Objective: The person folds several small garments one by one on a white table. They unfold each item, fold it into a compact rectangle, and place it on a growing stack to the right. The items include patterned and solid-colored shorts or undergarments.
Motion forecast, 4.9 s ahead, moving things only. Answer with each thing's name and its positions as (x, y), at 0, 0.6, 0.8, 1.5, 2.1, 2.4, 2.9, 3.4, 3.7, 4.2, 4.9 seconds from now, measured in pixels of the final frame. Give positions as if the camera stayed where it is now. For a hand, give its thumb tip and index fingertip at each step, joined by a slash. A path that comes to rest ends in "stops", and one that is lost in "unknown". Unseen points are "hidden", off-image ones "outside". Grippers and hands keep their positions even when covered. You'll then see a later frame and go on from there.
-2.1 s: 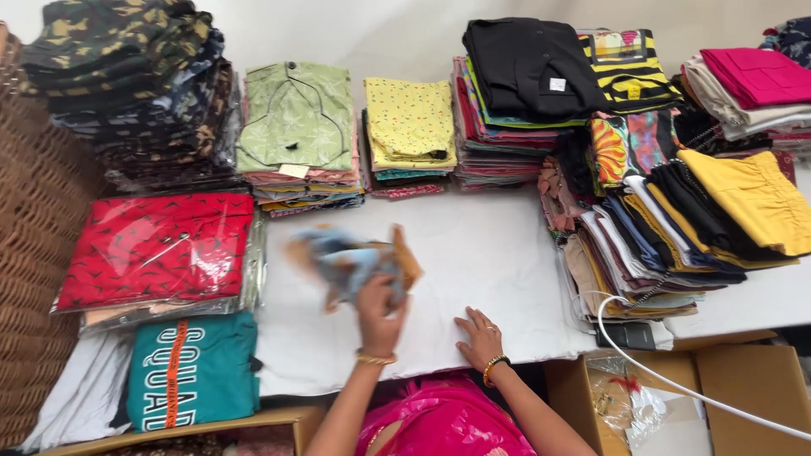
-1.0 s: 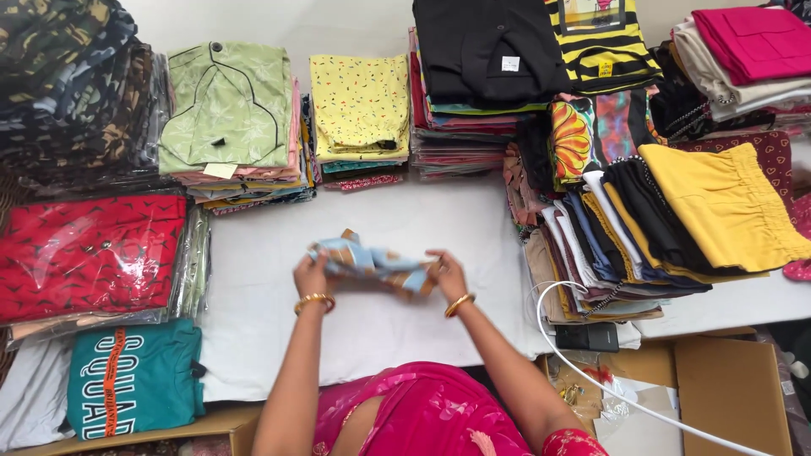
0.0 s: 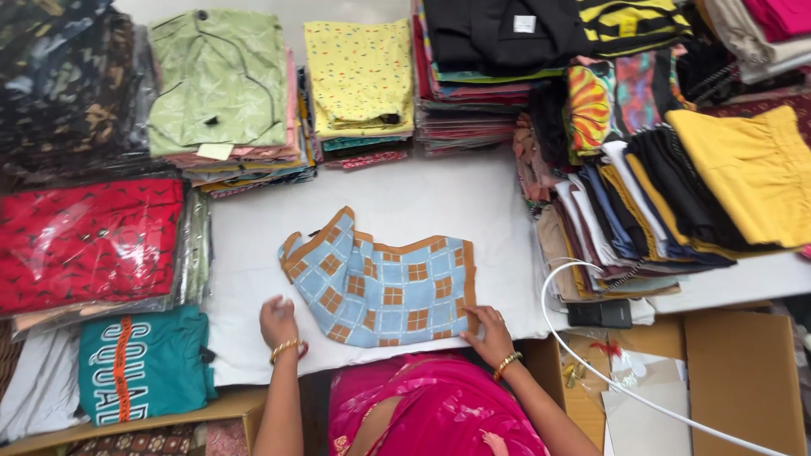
blue and brown checkered cloth: (384, 285) (385, 281) (388, 262) (370, 210) (385, 210) (394, 276) (392, 295) (387, 280) (389, 278) (394, 278) (381, 272)
left hand: (293, 302)/(286, 297) (299, 270)/(295, 273) (295, 270)/(294, 273) (223, 163)/(218, 159) (264, 257)/(262, 248) (280, 324)/(279, 321) (276, 332)/(279, 328) (277, 270)/(274, 269) (300, 266)/(300, 259) (319, 273)/(318, 265) (383, 274)/(385, 249)
right hand: (464, 332)/(468, 308) (485, 308)/(486, 299) (507, 270)/(509, 262) (512, 136)/(516, 129) (517, 243)/(519, 238) (517, 304)/(519, 298) (520, 311)/(519, 304) (499, 243)/(498, 236) (479, 250)/(483, 234) (483, 247)/(474, 236) (404, 271)/(399, 246)

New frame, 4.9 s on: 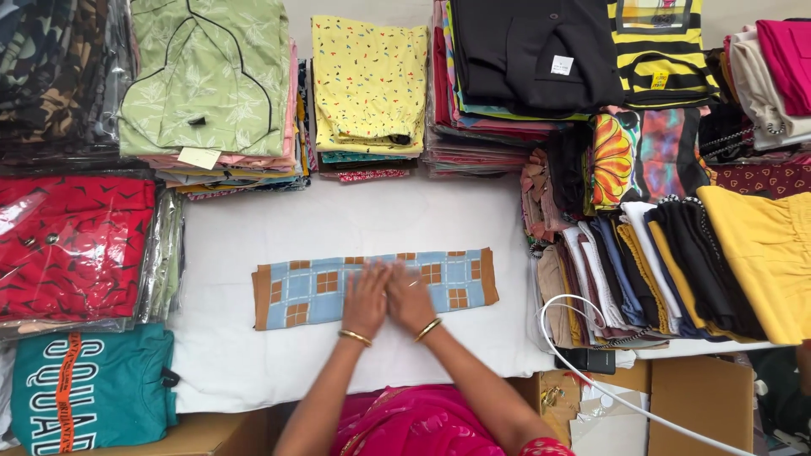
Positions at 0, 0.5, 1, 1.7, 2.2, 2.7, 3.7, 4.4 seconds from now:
blue and brown checkered cloth: (375, 286) (382, 286) (377, 284) (387, 310) (384, 298) (384, 294) (390, 305) (357, 308)
left hand: (376, 289)/(381, 263) (299, 295)/(280, 271) (279, 335)/(285, 305) (259, 329)/(260, 327) (279, 294)/(277, 295) (278, 317)/(262, 287) (292, 347)/(286, 301) (379, 303)/(372, 288)
right hand: (398, 287)/(396, 261) (464, 282)/(476, 253) (484, 313)/(481, 288) (531, 293)/(525, 290) (496, 264)/(500, 264) (493, 275)/(497, 272) (495, 284)/(503, 285) (388, 321)/(391, 307)

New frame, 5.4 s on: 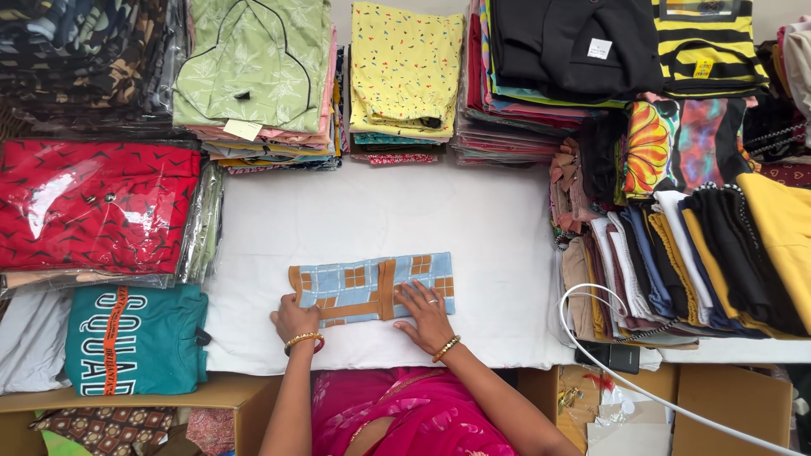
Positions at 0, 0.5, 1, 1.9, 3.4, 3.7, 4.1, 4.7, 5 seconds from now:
blue and brown checkered cloth: (371, 288) (404, 284) (420, 284) (423, 288) (431, 283) (420, 288) (414, 279) (626, 201) outside
left hand: (319, 307)/(295, 298) (371, 291)/(356, 273) (422, 301)/(418, 282) (390, 293)/(390, 273) (435, 272)/(429, 261) (429, 284)/(425, 280) (419, 286)/(416, 282) (517, 202)/(522, 185) (703, 104)/(713, 82)
right hand: (394, 325)/(396, 291) (427, 308)/(430, 287) (435, 291)/(445, 275) (440, 299)/(456, 274) (439, 298)/(461, 281) (428, 302)/(443, 294) (422, 318)/(426, 300) (487, 312)/(499, 293) (488, 313)/(499, 295)

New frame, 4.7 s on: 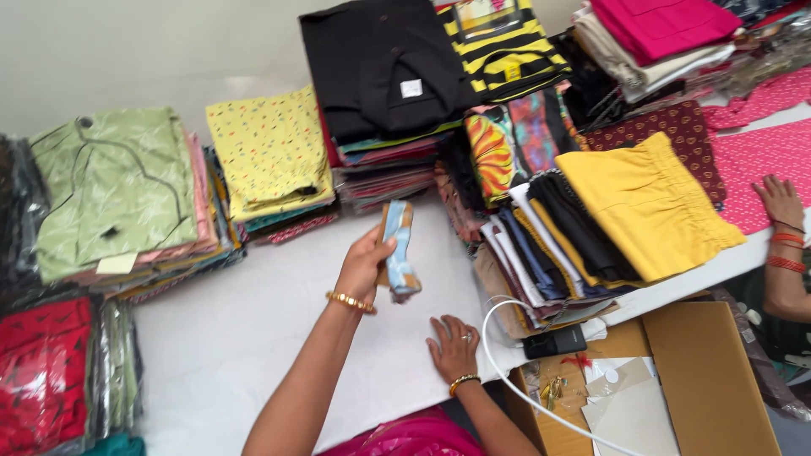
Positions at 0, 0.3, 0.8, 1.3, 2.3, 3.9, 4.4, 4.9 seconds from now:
blue and brown checkered cloth: (400, 250) (513, 117) (521, 137) (529, 135) (527, 136) (473, 156) stops
left hand: (395, 242)/(399, 223) (501, 111)/(505, 88) (490, 154)/(485, 139) (477, 152)/(470, 122) (530, 183)/(549, 140) unknown
right hand: (429, 340)/(434, 318) (430, 341)/(435, 320) (429, 346)/(435, 326) (428, 348)/(433, 328) (419, 351)/(426, 333) outside unknown

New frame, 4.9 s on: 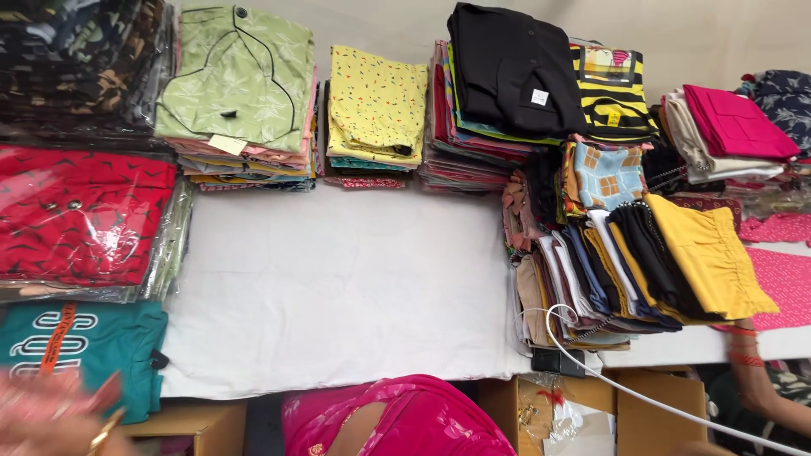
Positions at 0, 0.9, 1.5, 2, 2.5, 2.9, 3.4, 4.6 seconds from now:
brown geometric patterned cloth: hidden (411, 295) (389, 319) (378, 272) (393, 225) (386, 278) (378, 300) (378, 289)
pink paisley cloth: hidden (287, 300) (222, 348) stops
right hand: outside (422, 324)/(433, 297) (456, 279)/(453, 279) (411, 303)/(413, 300) (457, 222)/(466, 208) (447, 315)/(443, 304) (439, 317)/(441, 314) (412, 295)/(421, 269)

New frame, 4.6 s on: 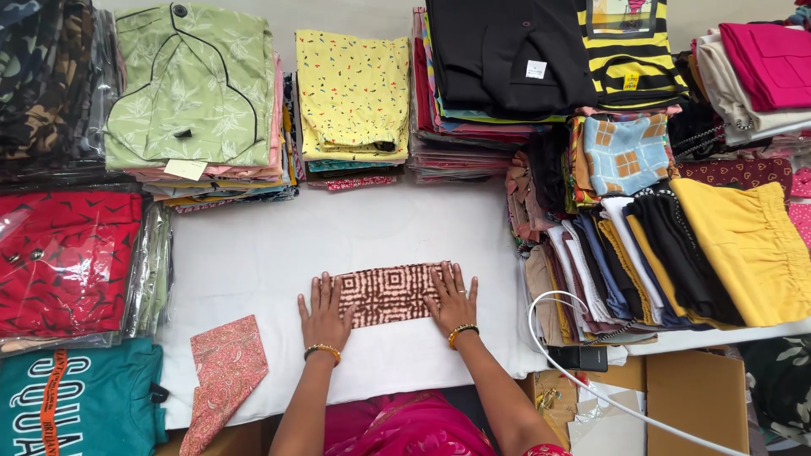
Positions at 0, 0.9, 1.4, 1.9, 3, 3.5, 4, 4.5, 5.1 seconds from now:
brown geometric patterned cloth: (388, 294) (388, 299) (365, 299) (361, 307) (425, 285) (459, 289) stops
pink paisley cloth: (227, 372) (227, 372) (227, 372) (227, 372) (285, 334) (318, 341) (366, 314) (350, 299) (373, 345)
left hand: (353, 305)/(337, 276) (381, 325)/(383, 312) (331, 325)/(342, 318) (307, 339)/(311, 329) (275, 318)/(266, 324) (383, 324)/(376, 325) (322, 296)/(316, 279) (315, 341)/(310, 334) (327, 383)/(321, 380)
right hand: (424, 297)/(432, 268) (439, 308)/(458, 296) (369, 314)/(377, 303) (389, 307)/(404, 288) (451, 287)/(464, 270) (394, 326)/(395, 304) (419, 252)/(425, 248) (428, 301)/(428, 298) (422, 335)/(424, 334)

